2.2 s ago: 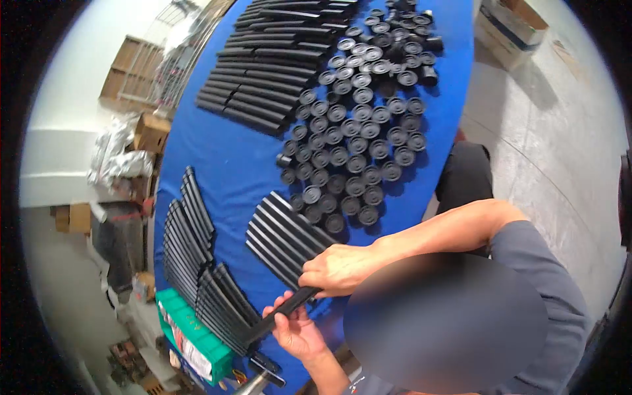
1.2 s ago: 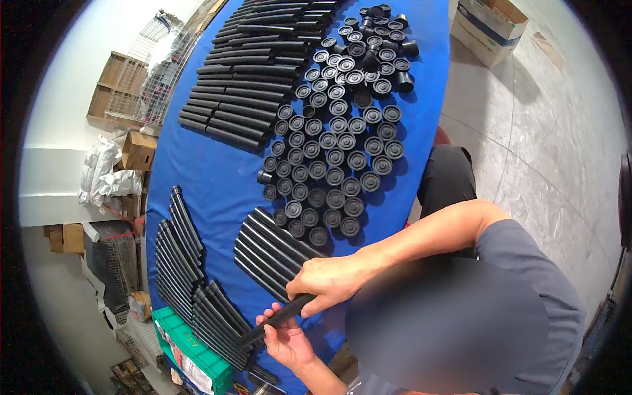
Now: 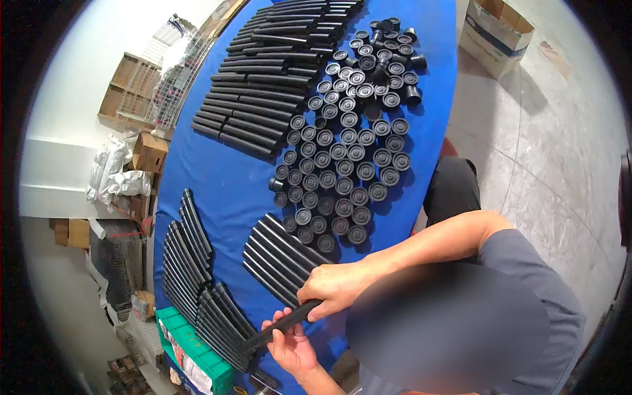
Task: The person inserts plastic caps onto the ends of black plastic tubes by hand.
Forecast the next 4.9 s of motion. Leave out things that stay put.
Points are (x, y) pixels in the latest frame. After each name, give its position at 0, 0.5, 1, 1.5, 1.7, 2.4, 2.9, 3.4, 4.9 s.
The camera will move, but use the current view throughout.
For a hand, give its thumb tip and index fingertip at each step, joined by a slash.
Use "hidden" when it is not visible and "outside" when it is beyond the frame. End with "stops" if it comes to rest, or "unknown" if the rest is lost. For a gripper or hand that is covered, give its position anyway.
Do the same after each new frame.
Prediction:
black plastic tube with cap: (278, 327) (273, 329) (274, 327) (284, 323) (276, 324) (297, 310) (221, 261) (197, 214) (203, 215)
left hand: (273, 331)/(266, 320) (273, 332)/(266, 322) (274, 330)/(268, 319) (273, 329)/(267, 321) (273, 328)/(266, 319) (295, 327)/(277, 312) (223, 277)/(211, 272) (198, 209)/(192, 216) (217, 224)/(208, 223)
right hand: (318, 318)/(312, 302) (319, 318)/(314, 303) (315, 316)/(310, 300) (315, 319)/(305, 303) (305, 315)/(297, 298) (312, 306)/(307, 294) (278, 253)/(264, 227) (281, 252)/(270, 234) (282, 173)/(281, 175)

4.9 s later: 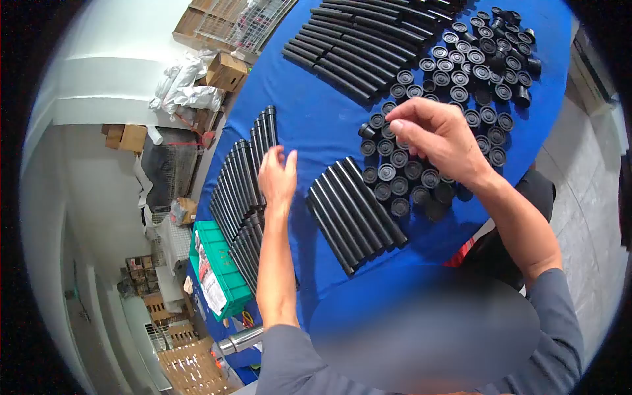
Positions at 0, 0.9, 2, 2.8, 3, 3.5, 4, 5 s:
black plastic tube: (329, 237) (322, 240) (321, 240) (317, 242) (307, 242) (376, 295) (377, 302) (372, 281)
left hand: (293, 153)/(282, 150) (321, 236)/(312, 228) (321, 236)/(311, 229) (319, 233)/(301, 229) (311, 237)/(298, 226) (376, 309)/(368, 290) (376, 315)/(382, 300) (368, 290)/(358, 278)
right hand: (395, 124)/(391, 125) (370, 122)/(362, 124) (407, 147)/(389, 124) (375, 264)/(370, 255) (372, 258)/(363, 239) (386, 303)/(367, 290) (388, 311)/(376, 296) (379, 292)/(368, 274)

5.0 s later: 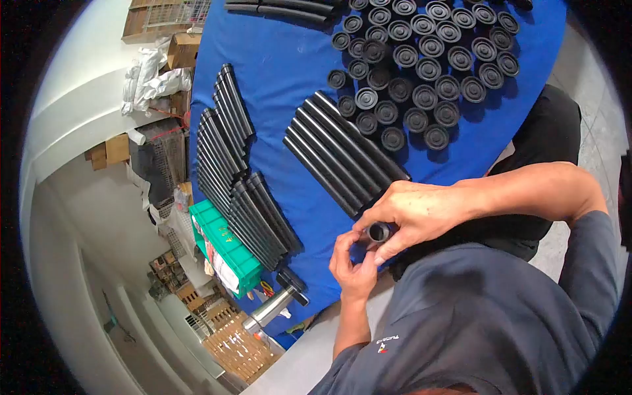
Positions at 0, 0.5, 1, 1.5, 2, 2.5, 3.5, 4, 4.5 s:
black plastic tube: (374, 238) (375, 254) (356, 235) (361, 239) (322, 239) (302, 242) (304, 246) (307, 240) (323, 231)
round black plastic cap: hidden hidden hidden hidden hidden (349, 94) (359, 207) (361, 202) (377, 202)
left hand: (373, 247)/(358, 235) (383, 273)/(380, 252) (345, 252)/(368, 243) (350, 257)/(357, 240) (315, 245)/(322, 225) (311, 250)/(303, 227) (328, 234)/(313, 222) (329, 227)/(319, 215) (308, 243)/(305, 218)
right hand: (381, 258)/(365, 234) (388, 272)/(379, 247) (377, 245)/(363, 224) (379, 254)/(361, 231) (358, 118)/(329, 89) (363, 107)/(347, 80) (367, 222)/(343, 202) (362, 216)/(344, 199) (369, 225)/(364, 202)

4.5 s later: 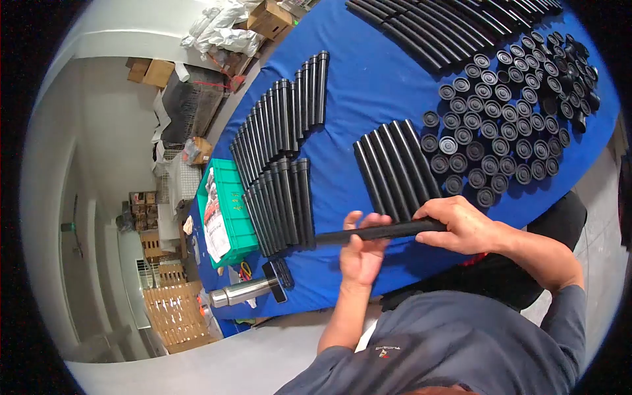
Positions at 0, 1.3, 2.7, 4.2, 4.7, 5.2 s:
black plastic tube: (375, 233) (377, 235) (373, 237) (374, 241) (375, 237) (388, 226)
left hand: (353, 239)/(357, 216) (354, 245)/(354, 229) (351, 247)/(359, 229) (352, 249)/(356, 228) (358, 247)/(360, 228) (393, 267)/(392, 260)
right hand: (423, 241)/(422, 222) (414, 245)/(410, 225) (414, 255)/(409, 235) (414, 254)/(412, 239) (412, 252)/(415, 233) (419, 233)/(416, 215)

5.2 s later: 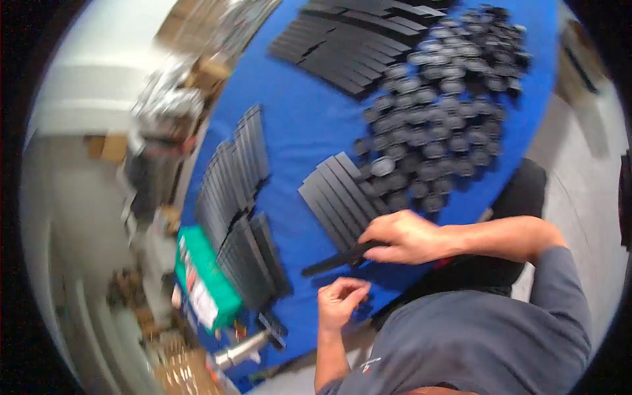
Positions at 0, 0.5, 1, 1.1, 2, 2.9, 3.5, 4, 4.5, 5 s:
black plastic tube: (342, 259) (312, 260) (279, 242) stops
black plastic tube: (323, 221) (323, 221) (323, 221) (323, 221) (323, 221) (308, 240) stops
round black plastic cap: hidden (316, 222) (268, 206) stops
left hand: (365, 291)/(361, 286) (319, 263)/(304, 252) (281, 234)/(270, 233) (280, 234)/(267, 231) (321, 240)/(308, 220) (313, 235)/(298, 224) (313, 235)/(298, 224) (312, 234)/(298, 224) (313, 235)/(298, 224) (314, 233)/(292, 225)
right hand: (372, 257)/(366, 241) (370, 268)/(351, 224) (373, 268)/(358, 241) (373, 268)/(359, 241) (393, 148)/(387, 140) (380, 177)/(375, 155) (379, 168)/(365, 144) (398, 146)/(380, 123) (399, 137)/(387, 118) (402, 111)/(390, 95)

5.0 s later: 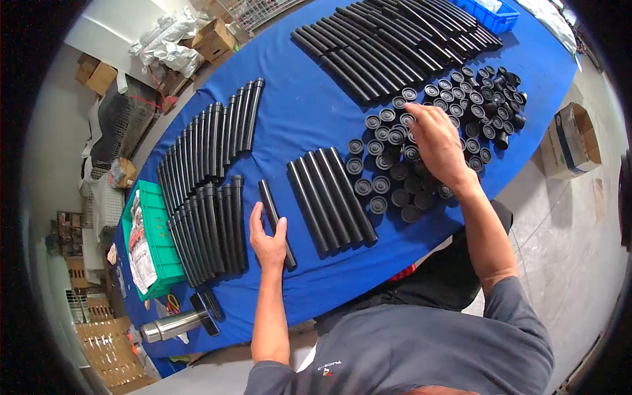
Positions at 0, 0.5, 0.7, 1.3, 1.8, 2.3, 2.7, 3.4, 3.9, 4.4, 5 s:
black plastic tube: (276, 224) (276, 228) (341, 278) (346, 301) (348, 299) (322, 280) (313, 265) (346, 297) (323, 266) (301, 259) (289, 259)
left hand: (283, 219)/(263, 205) (283, 239)/(271, 220) (331, 304)/(332, 278) (325, 307)/(343, 298) (332, 319)/(343, 310) (331, 292)/(338, 277) (322, 275)/(304, 242) (339, 317)/(341, 295) (285, 278)/(297, 266) (291, 269)/(294, 247) (283, 268)/(286, 247)
right hand: (412, 125)/(408, 108) (352, 260)/(340, 231) (362, 289)/(336, 265) (366, 305)/(348, 299) (366, 303)/(347, 283) (362, 297)/(361, 287) (358, 298)/(358, 282) (366, 302)/(352, 294) (353, 276)/(340, 255) (389, 153)/(391, 128) (372, 204)/(367, 184)

